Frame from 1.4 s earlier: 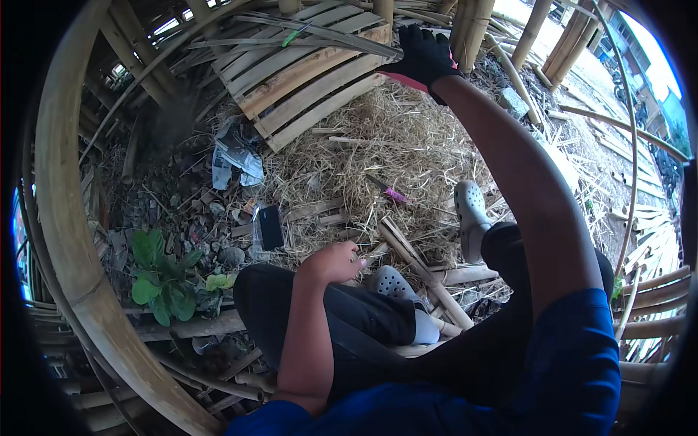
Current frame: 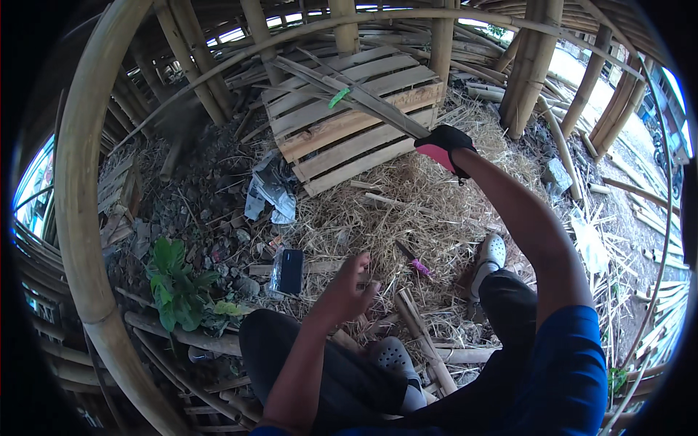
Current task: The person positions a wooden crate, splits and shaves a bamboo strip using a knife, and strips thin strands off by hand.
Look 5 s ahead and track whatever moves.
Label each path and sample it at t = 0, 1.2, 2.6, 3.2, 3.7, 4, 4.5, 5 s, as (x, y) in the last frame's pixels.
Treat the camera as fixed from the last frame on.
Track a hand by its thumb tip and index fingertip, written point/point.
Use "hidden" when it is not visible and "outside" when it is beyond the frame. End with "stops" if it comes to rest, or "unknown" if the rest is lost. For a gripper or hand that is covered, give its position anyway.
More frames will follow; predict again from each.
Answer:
green-handled knife: (339, 97) (282, 264) (312, 258) (291, 264) (335, 240) (465, 180) (520, 296) (523, 294)
bundle of bamboo strips: (354, 96) (342, 138) (337, 135) (279, 210) (313, 248) stops
left hand: (379, 283)/(364, 250) (275, 247)/(284, 246) (318, 261)/(316, 255) (299, 265)/(288, 250) (337, 254)/(310, 240) (461, 208)/(429, 169) (457, 245)/(456, 211) (429, 257)/(426, 231)
right hand: (418, 143)/(434, 145) (459, 211)/(470, 192) (432, 201)/(443, 199) (342, 261)/(352, 253) (344, 243)/(341, 259) (463, 181)/(454, 179) (521, 287)/(515, 289) (549, 269)/(538, 276)

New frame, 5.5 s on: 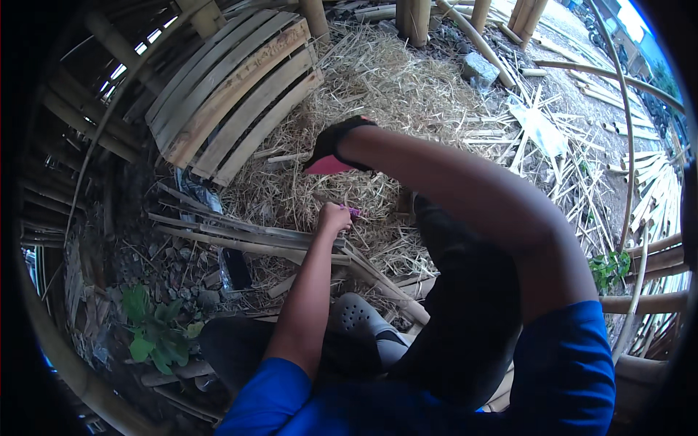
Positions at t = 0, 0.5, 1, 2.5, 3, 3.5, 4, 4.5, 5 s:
pink-handled knife: (342, 208) (328, 205) (294, 184) (322, 180) (322, 163) (318, 111) (333, 60) (494, 45) (523, 104)
bundle of bamboo strips: (251, 234) (251, 234) (251, 234) (234, 235) (217, 243) (171, 218) (340, 98) (511, 65) (523, 119)
left hand: (349, 208)/(349, 209) (323, 197)/(320, 202) (289, 177)/(284, 177) (252, 217)/(256, 215) (228, 220)/(234, 224) (234, 214)/(228, 205) (329, 149)/(314, 134) (448, 99)/(443, 64) (452, 147)/(453, 104)
right hand: (305, 153)/(328, 151) (332, 188)/(356, 181) (311, 202)/(322, 195) (328, 189)/(334, 178) (327, 174)/(337, 167) (302, 119)/(308, 129) (289, 64)/(288, 76) (461, 36)/(461, 40) (505, 101)/(506, 107)

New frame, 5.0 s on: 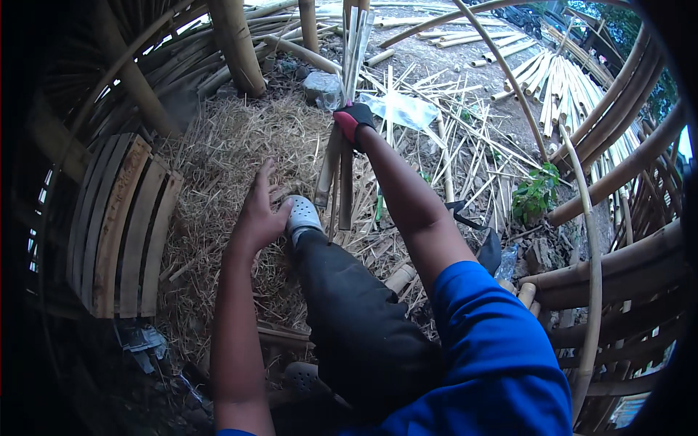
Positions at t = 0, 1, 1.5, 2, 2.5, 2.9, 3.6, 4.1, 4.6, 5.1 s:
pink-handled knife: (350, 104) (163, 248) (196, 224) (195, 176) (185, 141) (214, 138) (229, 108) (279, 107) (277, 111) (276, 116)
bundle of bamboo strips: (348, 122) (251, 162) stops
slatted wooden crate: (122, 223) (122, 223) (118, 224) (117, 231) (131, 237) (149, 254) (152, 249) (181, 231) stops
left hand: (285, 199)/(266, 157) (122, 260)/(99, 246) (110, 262)/(102, 248) (125, 271)/(126, 267) (164, 289)/(153, 279) (133, 349)/(129, 356) (126, 352)/(117, 347) (165, 339)/(149, 332) (177, 334)/(163, 329) (142, 324)/(132, 316)
right hand: (333, 111)/(340, 115) (161, 261)/(174, 253) (188, 237)/(202, 238) (182, 181)/(195, 184) (173, 143)/(189, 144) (196, 142)/(206, 157) (208, 106)/(217, 121) (256, 109)/(265, 124) (222, 132)/(234, 136) (251, 135)/(257, 132)

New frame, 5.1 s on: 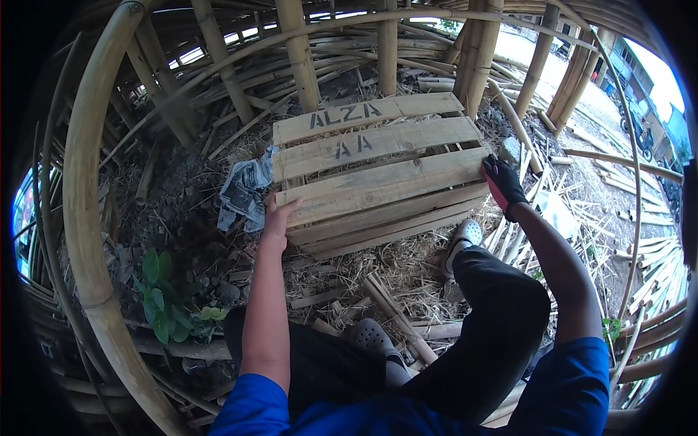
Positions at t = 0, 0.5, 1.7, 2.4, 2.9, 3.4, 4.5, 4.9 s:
pink-handled knife: (500, 158) (497, 160) (485, 149) (478, 158) (470, 154) hidden (392, 227) (324, 193)
slatted wooden crate: (378, 172) (383, 182) (371, 167) (361, 161) (362, 165) (348, 155) (381, 191) (387, 188)
left hand: (298, 196)/(287, 184) (323, 219)/(303, 203) (307, 216)/(288, 212) (291, 192)/(278, 194) (292, 201)/(274, 196) (248, 168)/(252, 175) (294, 206)/(296, 213) (108, 282)/(66, 256)
right hand: (487, 159)/(487, 159) (492, 156)/(495, 151) (475, 136)/(473, 153) (464, 157)/(464, 161) (462, 157)/(464, 158) (471, 107)/(477, 107) (385, 216)/(386, 204) (315, 199)/(319, 191)

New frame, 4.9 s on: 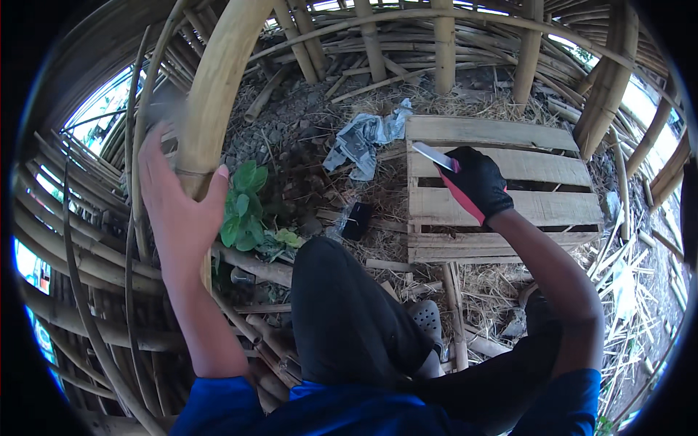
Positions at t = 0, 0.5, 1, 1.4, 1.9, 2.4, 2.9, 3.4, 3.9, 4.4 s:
pink-handled knife: (452, 165) (275, 62) (353, 112) (479, 204) (478, 200) (475, 204) (484, 205) (495, 183) stops
slatted wooden crate: (502, 187) (502, 187) (502, 187) (502, 187) (502, 187) (502, 187) (487, 193) (485, 192) (488, 190) (478, 199)
left hand: (214, 160)/(175, 121) (214, 217)/(204, 185) (214, 212)/(207, 185) (219, 190)/(212, 172) (179, 150)/(208, 171) (306, 247)/(308, 210) (416, 177)/(412, 187) (415, 178)/(419, 192) (429, 149)/(438, 168) (400, 183)/(405, 191)
right hand: (442, 167)/(447, 161) (277, 24)/(245, 31) (330, 109)/(349, 125) (477, 191)/(483, 193) (478, 187)/(483, 195) (478, 194)/(484, 200) (479, 204)/(490, 211) (496, 182)/(501, 186) (516, 157)/(523, 174) (494, 184)/(499, 185)

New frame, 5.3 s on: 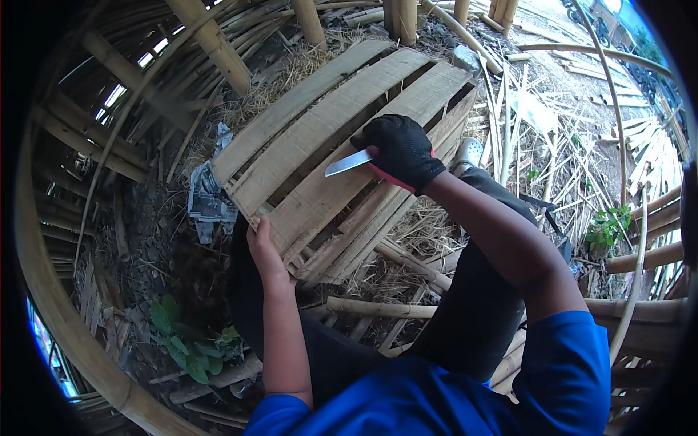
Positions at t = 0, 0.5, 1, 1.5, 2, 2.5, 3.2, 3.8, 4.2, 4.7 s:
pink-handled knife: (369, 155) (414, 128) (365, 129) (348, 151) (428, 181) (409, 184) (286, 195) (287, 197) (317, 195) (386, 85)
slatted wooden crate: (340, 161) (349, 155) (355, 141) stops
single bamboo strip: hidden hidden hidden hidden hidden (506, 149) (312, 145) (299, 182) (319, 174) (308, 174)
left hand: (263, 215)/(266, 209) (295, 204)/(282, 205) (284, 210)/(249, 197) (345, 144)/(355, 131) (433, 181)/(439, 173) (420, 185)/(423, 173) (300, 197)/(293, 170) (302, 197)/(320, 197) (338, 211)/(326, 192) (324, 223)/(326, 222)
right hand: (364, 137)/(369, 134) (397, 121)/(396, 115) (350, 129)/(365, 130) (378, 133)/(368, 140) (484, 175)/(491, 181) (508, 148)/(505, 156) (330, 180)/(320, 200) (312, 208)/(320, 223) (291, 176)/(319, 182) (382, 62)/(372, 64)

